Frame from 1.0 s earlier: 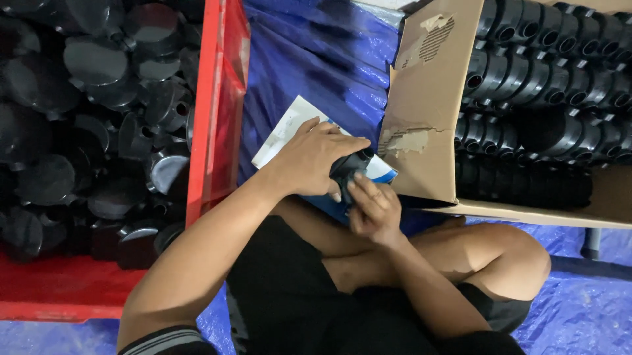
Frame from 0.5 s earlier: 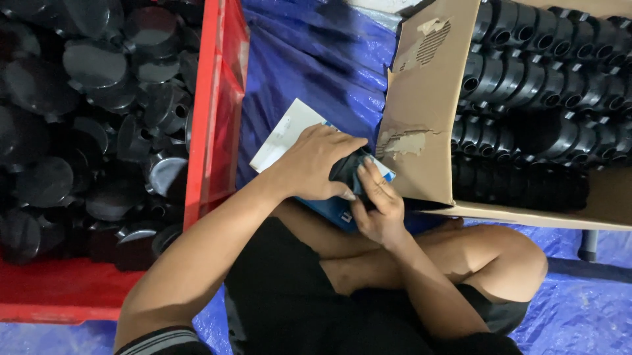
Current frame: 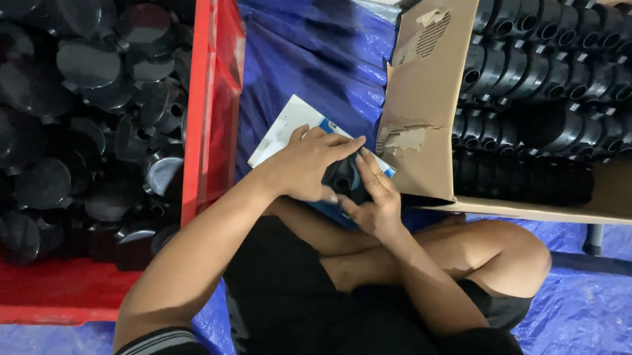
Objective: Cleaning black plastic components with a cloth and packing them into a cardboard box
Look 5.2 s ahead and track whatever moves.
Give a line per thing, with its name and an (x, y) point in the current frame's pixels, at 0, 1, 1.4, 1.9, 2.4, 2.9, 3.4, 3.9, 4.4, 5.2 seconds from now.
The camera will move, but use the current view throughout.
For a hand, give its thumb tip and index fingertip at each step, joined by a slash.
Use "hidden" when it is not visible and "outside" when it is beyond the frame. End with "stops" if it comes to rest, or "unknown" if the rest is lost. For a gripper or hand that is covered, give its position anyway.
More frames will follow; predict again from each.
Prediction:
round black plastic component: (342, 176) (343, 175) (346, 174) (346, 171) (350, 169) (355, 173) (356, 175) (354, 175) (352, 176) (349, 184)
small dark teal cloth: (357, 178) (355, 183) (360, 167) (364, 183) (379, 177) (377, 178) (385, 174) (381, 181) (377, 178) (374, 172)
left hand: (341, 201)/(363, 139) (345, 199)/(354, 151) (339, 193)/(360, 145) (348, 197)/(360, 142) (361, 192)/(361, 131) (365, 192)/(355, 152) (356, 187)/(360, 160) (351, 181)/(355, 161) (345, 183)/(353, 161) (345, 189)/(356, 161)
right hand: (333, 192)/(356, 157) (341, 192)/(345, 170) (341, 196)/(334, 181) (349, 193)/(356, 171) (364, 187)/(376, 164) (352, 194)/(372, 155) (359, 185)/(376, 164) (362, 185)/(360, 181) (363, 190)/(353, 189) (364, 184)/(367, 178)

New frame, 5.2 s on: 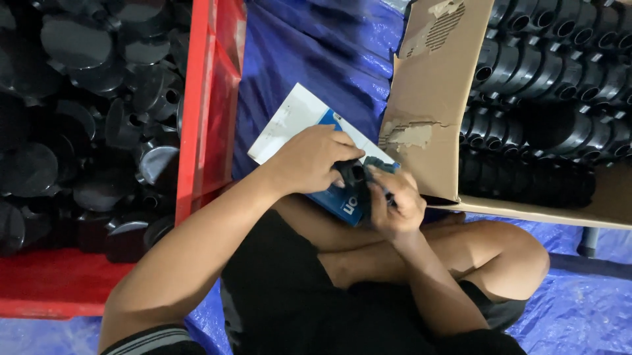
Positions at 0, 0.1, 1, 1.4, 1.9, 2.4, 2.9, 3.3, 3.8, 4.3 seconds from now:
round black plastic component: (352, 179) (350, 179) (353, 173) (354, 177) (353, 181) (352, 175) (357, 174) (356, 175) (355, 182) (365, 178)
small dark teal cloth: (379, 169) (378, 172) (376, 175) (375, 170) (374, 171) (375, 181) (382, 178) (373, 175) (377, 178) (390, 176)
left hand: (347, 184)/(360, 156) (343, 181)/(357, 154) (353, 193)/(356, 151) (351, 206)/(352, 157) (349, 211)/(353, 157) (350, 197)/(355, 156) (359, 184)/(361, 154) (359, 190)/(362, 159) (350, 213)/(370, 155) (355, 205)/(363, 160)
right hand: (368, 181)/(372, 174) (370, 185)/(368, 180) (372, 179)/(375, 169) (371, 177)/(372, 169) (374, 176)/(370, 173) (378, 194)/(365, 196) (375, 183)/(378, 169) (366, 185)/(359, 181) (377, 185)/(374, 187) (385, 186)/(392, 180)

